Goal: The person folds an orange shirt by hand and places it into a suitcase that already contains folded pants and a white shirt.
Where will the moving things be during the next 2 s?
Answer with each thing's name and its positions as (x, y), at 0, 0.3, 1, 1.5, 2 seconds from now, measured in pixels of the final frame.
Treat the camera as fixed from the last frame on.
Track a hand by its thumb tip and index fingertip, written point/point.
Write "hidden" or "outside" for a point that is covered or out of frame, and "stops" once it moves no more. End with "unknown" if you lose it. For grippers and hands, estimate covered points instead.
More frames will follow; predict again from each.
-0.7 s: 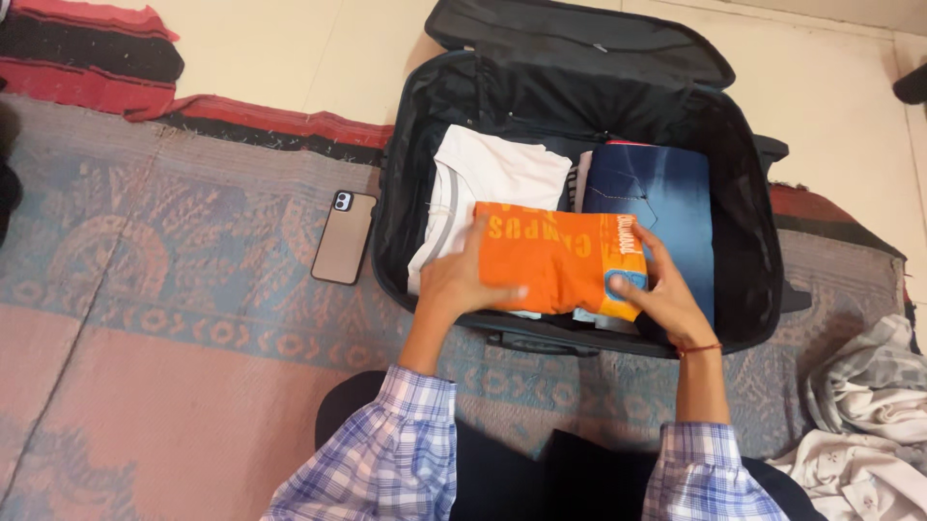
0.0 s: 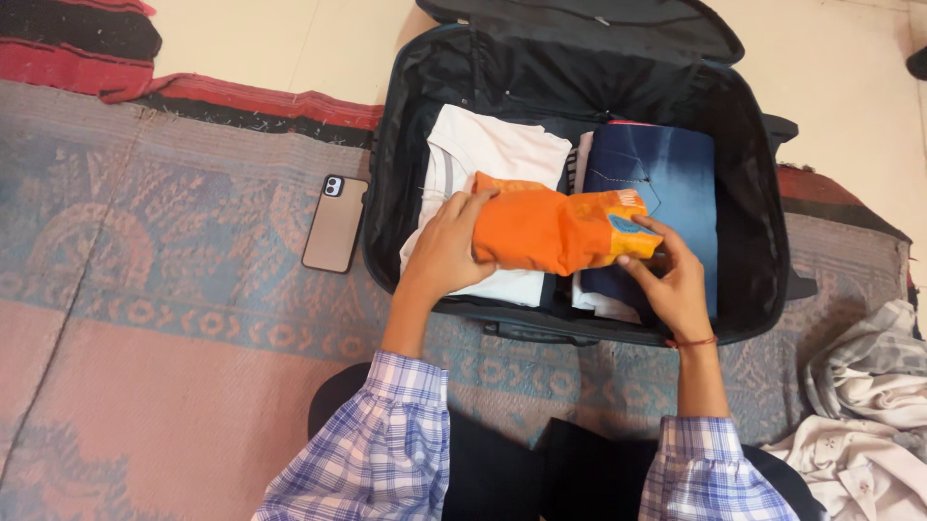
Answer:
orange shirt: (562, 232) (567, 237) (510, 220) (505, 224) (576, 228)
left hand: (496, 258)/(494, 195) (481, 195)/(474, 197) (488, 229)/(450, 177) (506, 263)/(476, 196) (536, 277)/(479, 157)
right hand: (619, 262)/(637, 218) (661, 211)/(654, 204) (576, 199)/(583, 211) (552, 213)/(587, 168) (647, 222)/(656, 186)

